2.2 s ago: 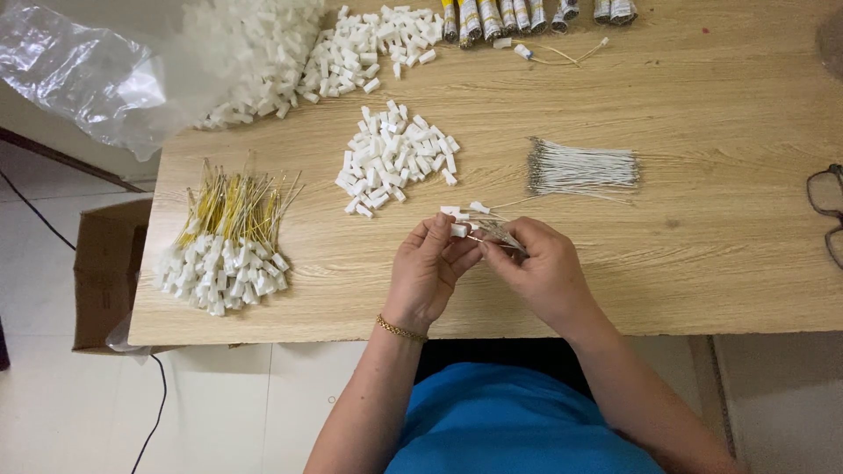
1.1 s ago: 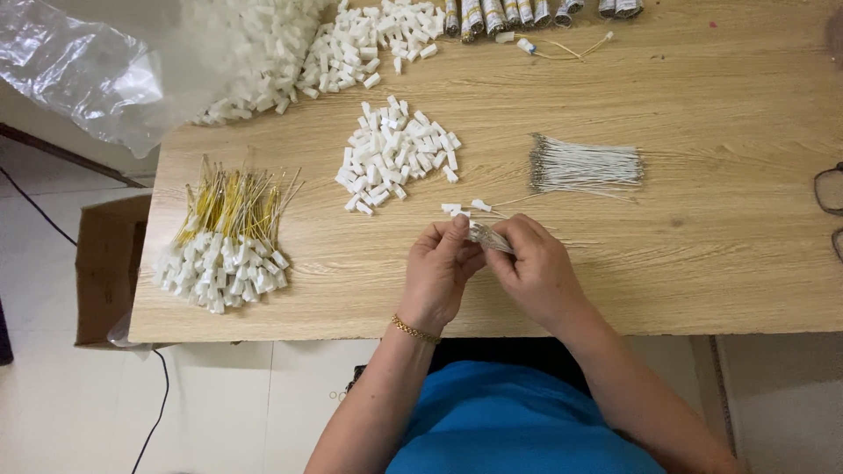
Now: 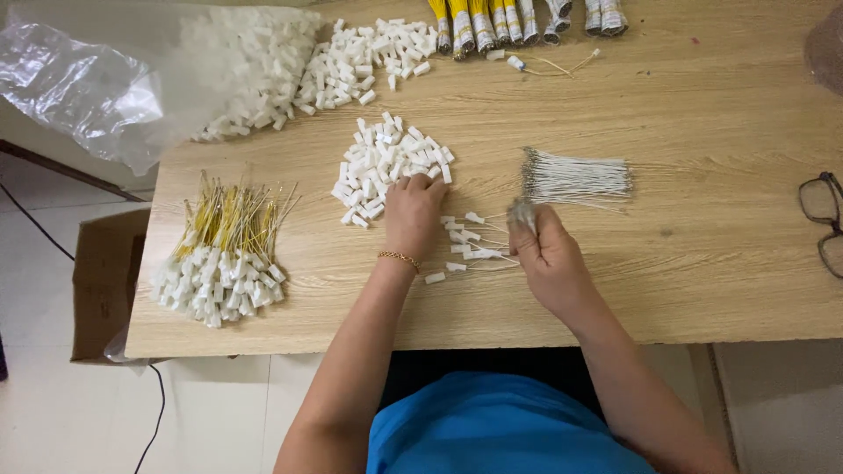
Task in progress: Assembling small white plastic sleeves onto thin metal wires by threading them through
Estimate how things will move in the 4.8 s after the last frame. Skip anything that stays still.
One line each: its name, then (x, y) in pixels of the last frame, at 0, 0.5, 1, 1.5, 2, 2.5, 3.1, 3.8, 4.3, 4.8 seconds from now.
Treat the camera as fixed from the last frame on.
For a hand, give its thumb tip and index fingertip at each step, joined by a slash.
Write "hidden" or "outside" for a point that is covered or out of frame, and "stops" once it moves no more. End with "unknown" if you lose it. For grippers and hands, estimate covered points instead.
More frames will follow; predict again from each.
bundle of thin white wires: (524, 219) (508, 230) (508, 232) (520, 234) (512, 240) (508, 240) (506, 239) (541, 214) (565, 194) (543, 199)
left hand: (440, 193)/(443, 196) (472, 236)/(475, 222) (473, 237)/(480, 228) (469, 238)/(475, 217) (471, 244)/(468, 226) (473, 249)/(471, 229) (473, 243)/(471, 225) (474, 227)/(472, 210) (462, 203)/(463, 196) (451, 172)/(445, 165)
right hand: (520, 221)/(514, 228) (489, 233)/(487, 233) (486, 233)/(491, 242) (495, 243)/(498, 238) (494, 248)/(502, 245) (495, 247)/(501, 247) (500, 248)/(499, 241) (523, 211)/(513, 227) (557, 194)/(543, 197) (523, 201)/(523, 208)

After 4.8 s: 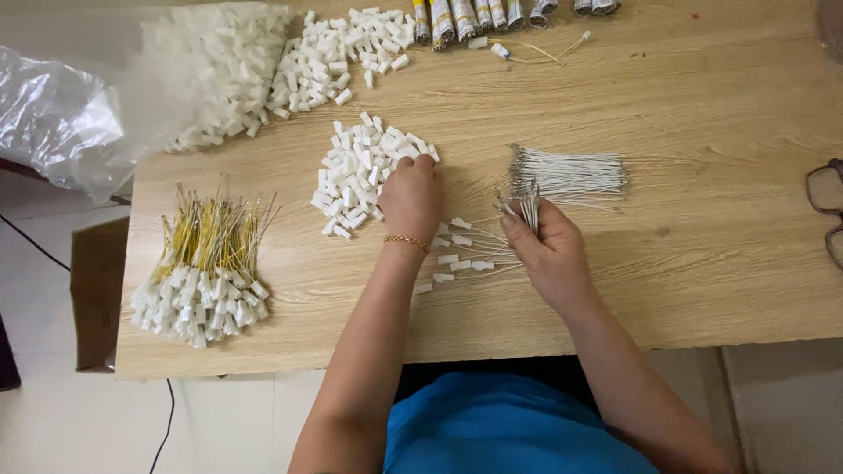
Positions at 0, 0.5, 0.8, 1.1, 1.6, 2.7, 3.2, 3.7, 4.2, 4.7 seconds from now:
bundle of thin white wires: (528, 211) (503, 233) (510, 227) (498, 244) (501, 245) (490, 239) (528, 213) (537, 207) (513, 228) (496, 236)
left hand: (435, 176)/(429, 169) (461, 239)/(467, 226) (449, 238)/(456, 234) (456, 239)/(462, 237) (440, 232)/(446, 220) (453, 236)/(455, 226) (454, 227)/(455, 216) (377, 203)/(369, 191) (371, 200)/(366, 195) (467, 239)/(470, 229)
right hand: (508, 213)/(508, 221) (483, 234)/(488, 252) (494, 236)/(490, 243) (472, 247)/(477, 243) (483, 245)/(487, 252) (482, 243)/(487, 253) (511, 212)/(505, 223) (526, 214)/(520, 227) (496, 232)/(499, 242) (486, 241)/(490, 253)

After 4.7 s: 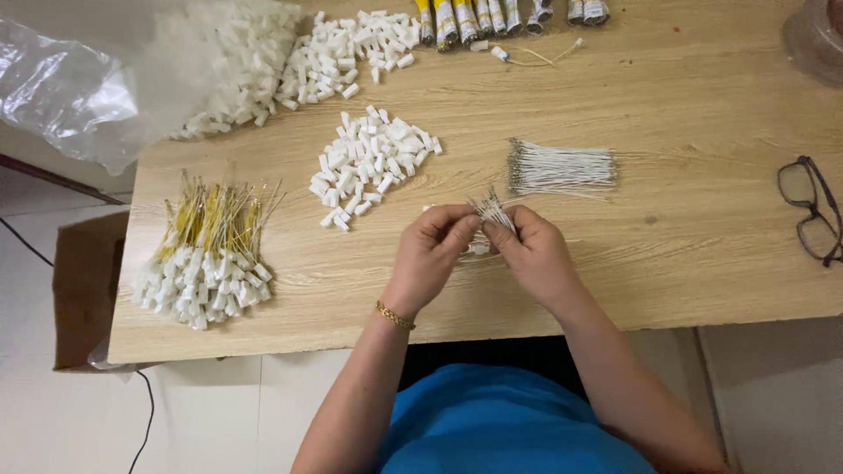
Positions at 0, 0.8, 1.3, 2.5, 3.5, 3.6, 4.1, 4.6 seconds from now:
bundle of thin white wires: (498, 216) (510, 219) (501, 223) (484, 226) (488, 203) (497, 200) (509, 202) (506, 210)
left hand: (471, 217)/(474, 209) (449, 208)/(467, 207) (434, 206)/(458, 205) (438, 214)/(458, 216) (389, 187)/(379, 177) (391, 188)/(384, 179) (425, 198)/(426, 183) (468, 216)/(475, 208)
right hand: (488, 220)/(492, 232) (490, 227)/(496, 227) (482, 231)/(492, 230) (478, 232)/(483, 231) (487, 211)/(494, 223) (493, 204)/(493, 213) (500, 207)/(498, 208) (495, 215)/(493, 218)

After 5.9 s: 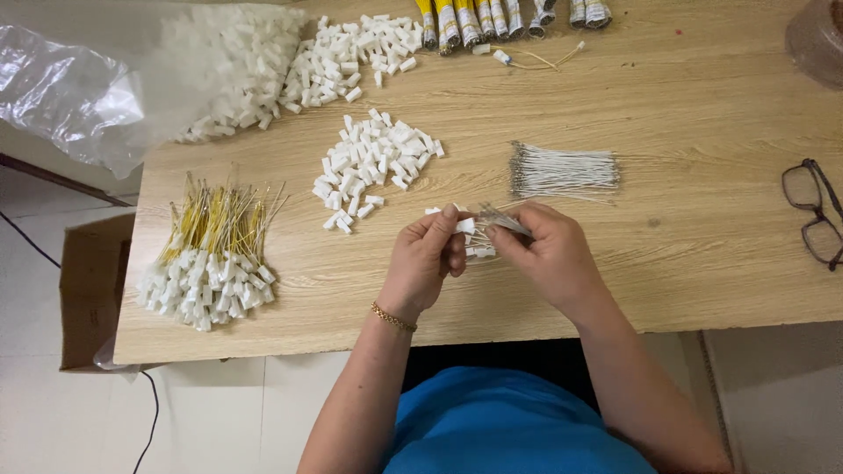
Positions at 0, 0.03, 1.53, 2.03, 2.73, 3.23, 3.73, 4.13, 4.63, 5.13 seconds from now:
bundle of thin white wires: (506, 222) (505, 223) (498, 227) (491, 227) (589, 175) (525, 194) (504, 198) (507, 201) (504, 206) (488, 207)
white plastic sleeve: hidden hidden hidden hidden hidden hidden (404, 196) (450, 207) stops
left hand: (451, 204)/(471, 214) (451, 205)/(472, 215) (449, 208)/(461, 223) (456, 207)/(460, 227) (474, 212)/(469, 217) (378, 207)/(373, 198) (411, 207)/(399, 193) (444, 208)/(444, 188) (449, 207)/(447, 194) (442, 207)/(437, 198)
right hand: (492, 231)/(498, 238) (490, 231)/(497, 237) (485, 235)/(490, 234) (485, 239)/(491, 235) (567, 178)/(555, 180) (512, 195)/(514, 213) (481, 211)/(484, 219) (491, 207)/(496, 233) (488, 209)/(495, 227) (475, 208)/(476, 222)

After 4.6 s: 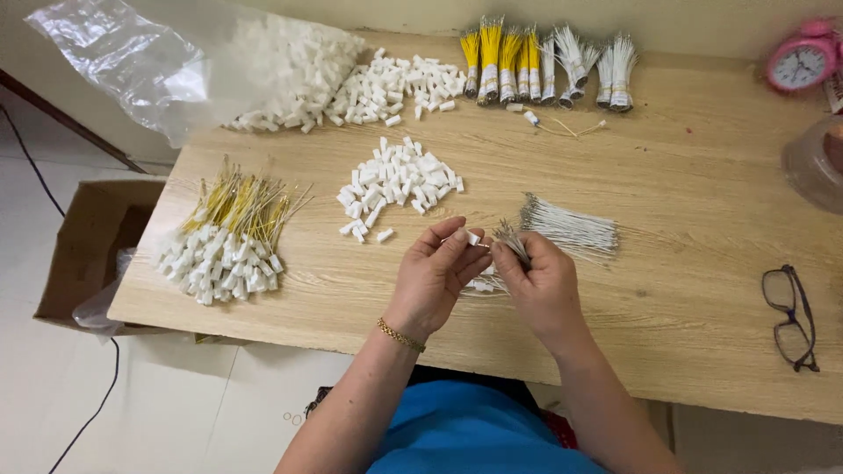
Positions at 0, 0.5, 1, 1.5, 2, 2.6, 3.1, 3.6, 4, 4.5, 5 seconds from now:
bundle of thin white wires: (514, 244) (499, 242) (490, 251) (488, 240) (511, 234) (508, 232) (507, 247) (496, 255) (491, 258) (492, 254) (480, 255)
left hand: (463, 234)/(464, 223) (457, 233)/(453, 224) (467, 241)/(462, 232) (392, 238)/(389, 227) (417, 242)/(421, 230) (462, 243)/(463, 242) (453, 243)/(455, 228) (456, 242)/(452, 223) (461, 245)/(460, 228) (460, 243)/(461, 232) (462, 245)/(460, 236)
right hand: (499, 243)/(501, 261) (487, 239)/(486, 253) (484, 253)/(483, 257) (486, 249)/(485, 257) (501, 237)/(496, 246) (495, 240)/(492, 244) (482, 254)/(484, 255) (480, 260)/(486, 259) (478, 262)/(486, 262) (482, 261)/(487, 261) (478, 260)/(480, 260)

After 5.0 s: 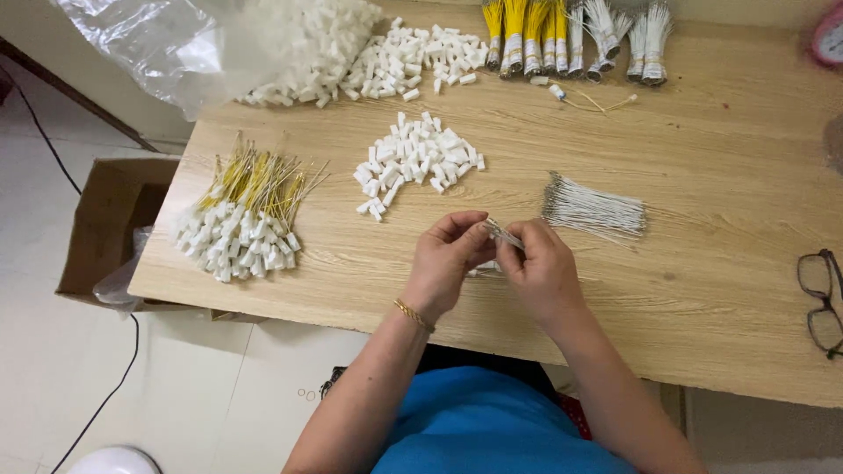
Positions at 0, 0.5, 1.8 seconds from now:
bundle of thin white wires: (504, 236) (518, 216) (528, 230)
left hand: (485, 225)/(483, 216) (385, 216)/(365, 203) (493, 224)/(494, 230)
right hand: (503, 241)/(505, 240) (512, 219)/(508, 221) (510, 232)/(509, 229)

